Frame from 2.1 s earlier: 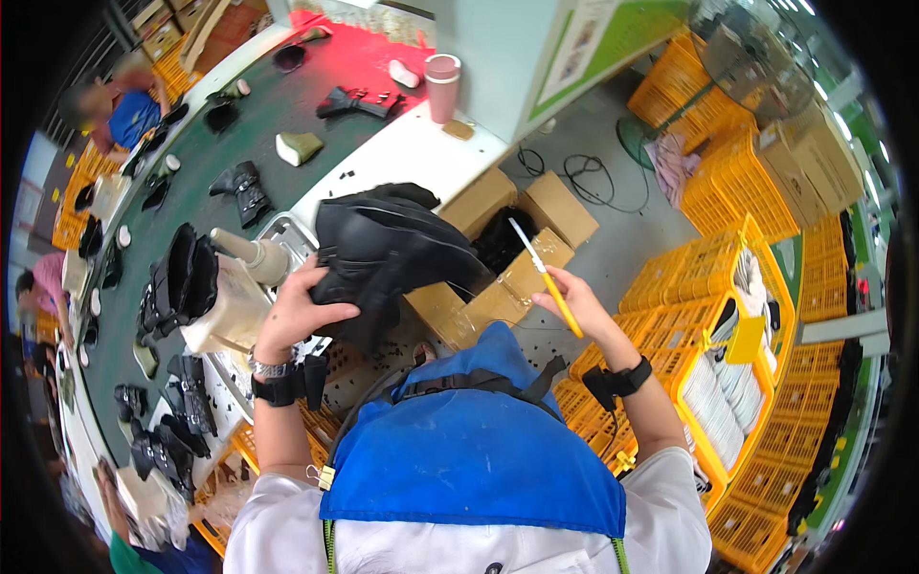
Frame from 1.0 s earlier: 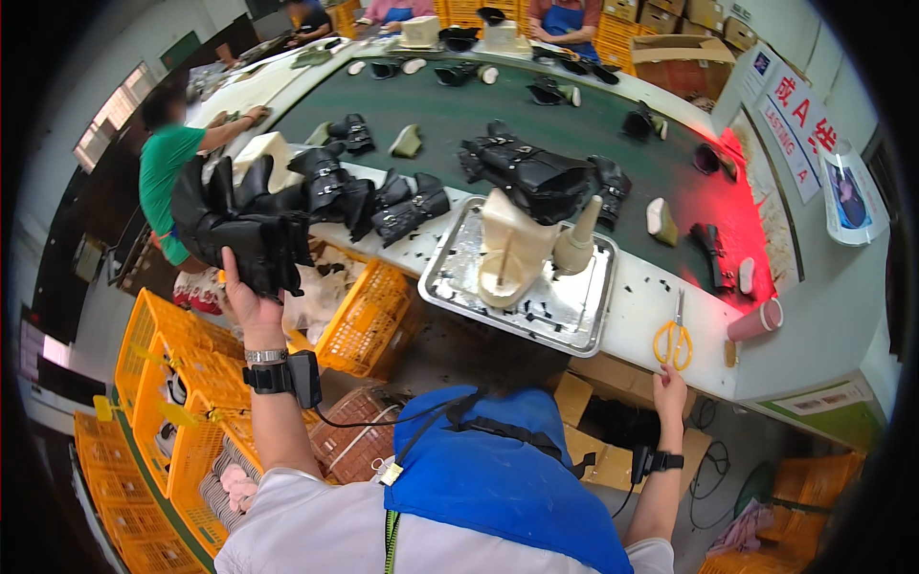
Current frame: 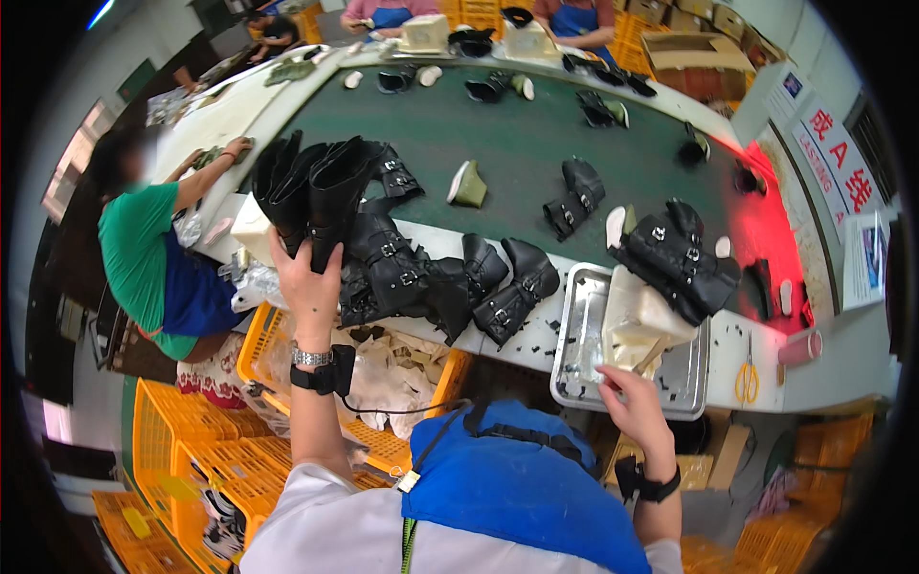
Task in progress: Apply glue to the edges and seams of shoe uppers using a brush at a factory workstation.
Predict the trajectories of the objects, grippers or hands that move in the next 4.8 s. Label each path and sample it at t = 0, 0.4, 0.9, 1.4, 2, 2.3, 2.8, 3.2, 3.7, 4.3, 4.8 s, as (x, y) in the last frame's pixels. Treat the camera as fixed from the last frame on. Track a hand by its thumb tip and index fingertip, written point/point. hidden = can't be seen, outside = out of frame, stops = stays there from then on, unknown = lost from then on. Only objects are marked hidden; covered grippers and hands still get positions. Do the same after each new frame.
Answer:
stack of black boot uppers: (313, 194) (444, 263) (482, 274) (489, 278) (483, 273) stops
left hand: (337, 248)/(317, 235) (437, 301)/(435, 299) (457, 321)/(461, 311) (468, 313)/(470, 300) unknown
right hand: (603, 388)/(602, 371) (516, 353)/(510, 337) (554, 371)/(548, 355) (587, 385)/(584, 369) (599, 542)/(600, 533) (574, 543)/(582, 530) (572, 546)/(573, 538) (573, 536)/(572, 540) (590, 525)/(588, 525) (582, 527)/(585, 525) (602, 526)/(613, 519)

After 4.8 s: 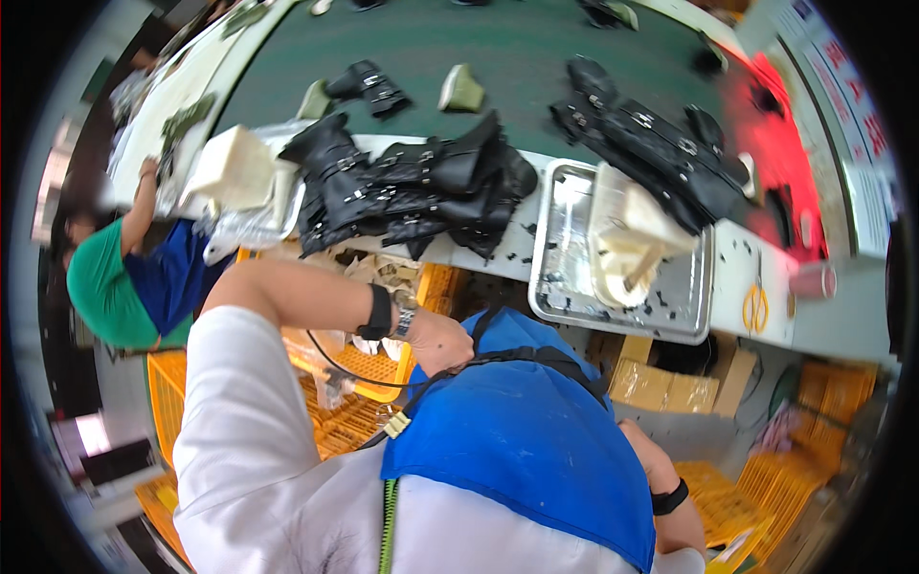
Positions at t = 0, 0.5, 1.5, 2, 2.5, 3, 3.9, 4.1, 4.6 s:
black buckled boot upper: hidden hidden hidden hidden hidden hidden (455, 140) (413, 91) (545, 193)
left hand: (440, 381)/(442, 365) (442, 384)/(438, 374) (443, 384)/(439, 375) (444, 387)/(439, 376) (461, 402)/(458, 394) (471, 326)/(478, 296) (448, 186)/(449, 112) (418, 160)/(394, 81) (512, 253)/(531, 171)
right hand: (595, 458)/(608, 451) (631, 439)/(638, 433) (624, 429)/(629, 419) (627, 436)/(630, 425) (632, 430)/(637, 420) (635, 426)/(640, 413) (561, 443)/(567, 439) (559, 437)/(566, 435) (593, 377)/(603, 357)

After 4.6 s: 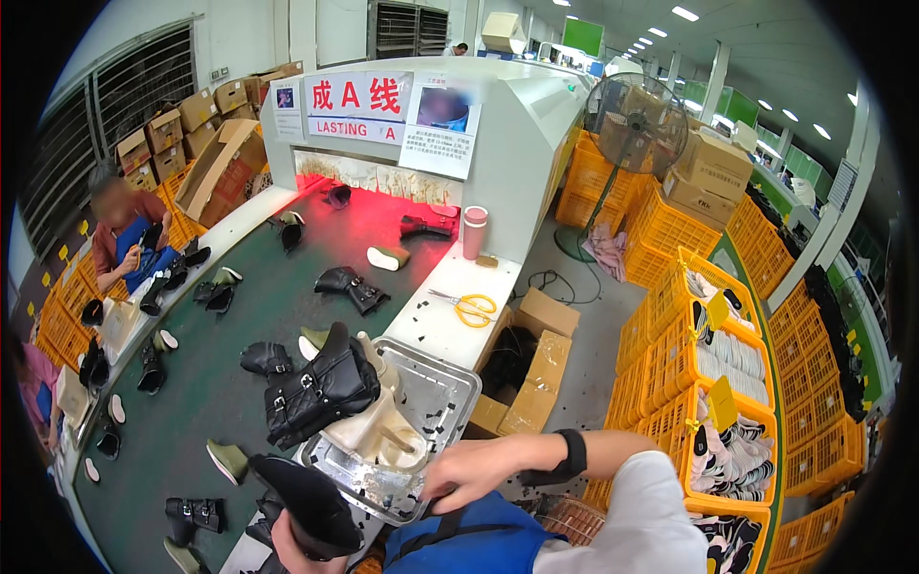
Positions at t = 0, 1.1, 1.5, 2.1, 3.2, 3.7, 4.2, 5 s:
black buckled boot upper: (309, 505) (319, 491) (318, 503) (297, 508) (353, 530) (374, 520) (373, 514) (369, 504)
wooden glue brush: (395, 439) (395, 439) (395, 439) hidden (420, 420) (408, 405) (381, 443) (339, 445)
left hand: (345, 541)/(289, 509) (370, 537)/(300, 495) (369, 540)/(296, 500) (342, 541)/(254, 497) (360, 573)/(361, 521) (372, 566)/(379, 512) unknown
right hand: (452, 519)/(443, 505) (345, 553)/(328, 527) (358, 553)/(330, 524) (378, 501)/(357, 487) (416, 418)/(420, 415) (418, 376)/(409, 395) (376, 455)/(370, 452) (332, 451)/(347, 449)

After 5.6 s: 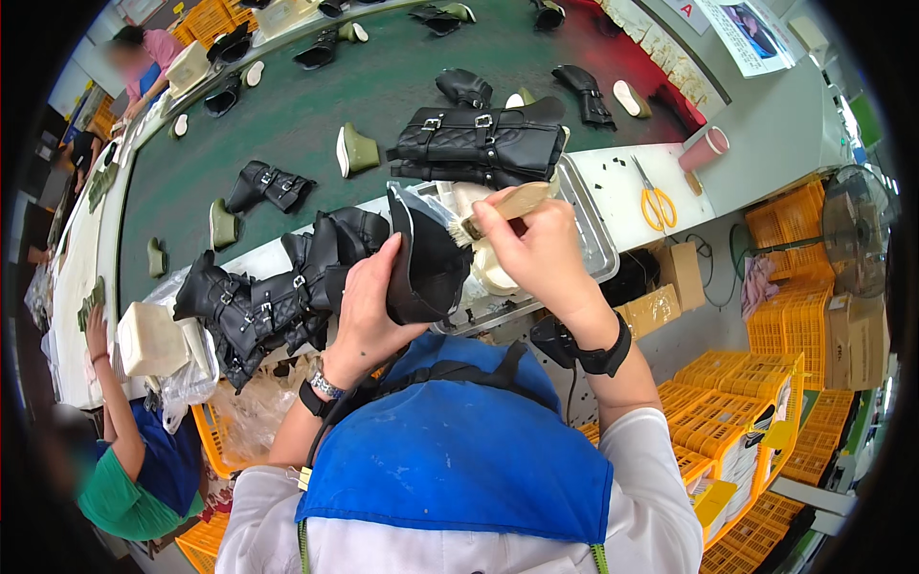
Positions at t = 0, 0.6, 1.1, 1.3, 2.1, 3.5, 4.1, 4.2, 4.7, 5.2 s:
black buckled boot upper: (419, 265) (419, 262) (394, 233) (398, 235) (405, 239) (395, 307) (400, 314) (400, 313) (399, 310) (384, 315)
wooden glue brush: (503, 208) (509, 215) (501, 256) (510, 234) (491, 266) (426, 207) (473, 208) (478, 208) (432, 197) (506, 228)
left hand: (425, 315)/(395, 235) (425, 312)/(397, 229) (406, 283)/(361, 215) (408, 285)/(370, 219) (397, 285)/(387, 231) (322, 279)/(377, 290) (331, 294)/(384, 287) (331, 292)/(383, 282) (340, 287)/(389, 285) (336, 311)/(382, 282)
right hand: (481, 210)/(488, 213) (485, 211)/(491, 212) (476, 264)/(476, 260) (483, 235)/(484, 231) (466, 269)/(471, 264) (404, 226)/(411, 219) (447, 217)/(460, 220) (454, 214)/(471, 227) (410, 215)/(426, 214) (485, 230)/(489, 235)

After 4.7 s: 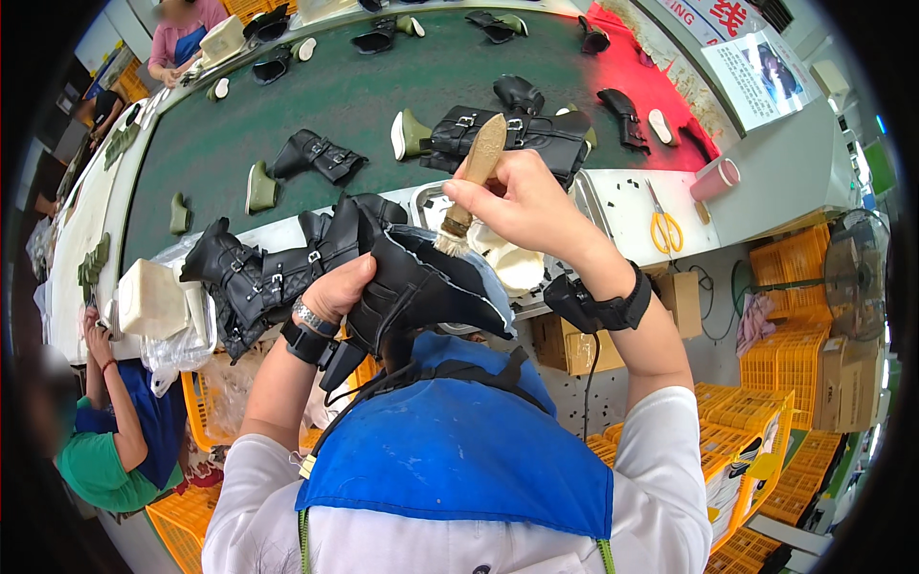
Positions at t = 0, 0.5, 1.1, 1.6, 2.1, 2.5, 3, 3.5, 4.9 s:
black buckled boot upper: (419, 291) (407, 295) (384, 204) (351, 227) (383, 187) (316, 164) (248, 163) stops
black buckled boot upper: hidden hidden hidden hidden hidden hidden (329, 256) (346, 257) (377, 233)
wooden glue brush: (471, 182) (534, 221) (535, 248) (424, 293) (462, 254) (467, 242) (472, 262) (488, 259) (540, 264)
left hand: (368, 259)/(411, 267) (362, 280)/(405, 263) (376, 252)/(343, 201) (314, 215)/(336, 202) (387, 258)/(396, 254) (299, 214)/(306, 218) (190, 184)/(197, 190) (348, 300)/(350, 225) (377, 273)/(387, 238)
right hand: (449, 195)/(462, 198) (515, 220)/(517, 227) (516, 239)/(509, 236) (414, 299)/(407, 238) (438, 219)/(425, 236) (445, 226)/(434, 224) (445, 260)/(438, 257) (459, 252)/(451, 250) (531, 260)/(538, 271)

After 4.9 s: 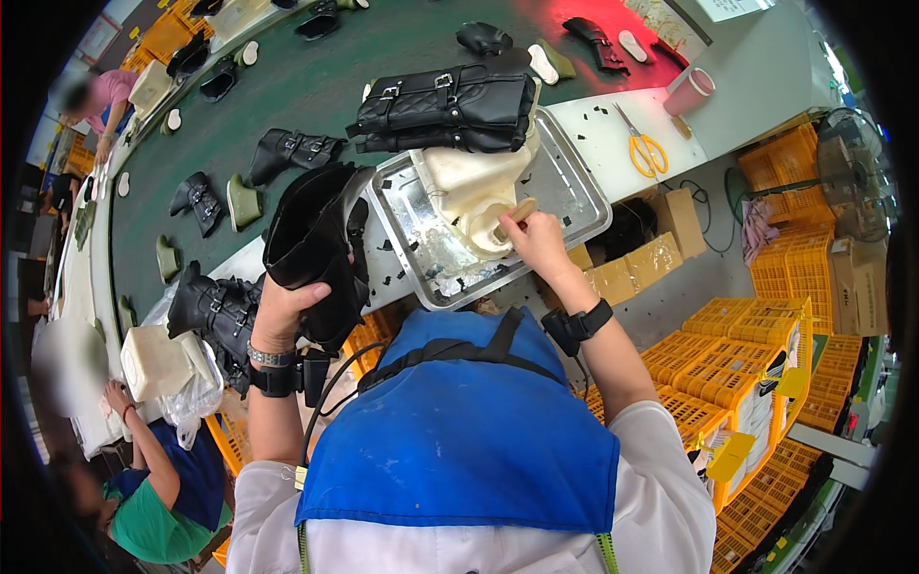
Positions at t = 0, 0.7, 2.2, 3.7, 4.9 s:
black buckled boot upper: (313, 251) (387, 285) (419, 268) (385, 213) (354, 199)
wooden glue brush: (514, 220) (550, 188) (475, 178) (491, 191) (473, 188)
left hand: (328, 290)/(336, 243) (373, 327)/(407, 280) (399, 314)/(397, 238) (375, 262)/(355, 194) (350, 239)/(325, 184)
right hand: (503, 219)/(515, 227) (550, 178)/(534, 186) (456, 189)/(460, 183) (466, 191)/(468, 197) (448, 195)/(443, 203)

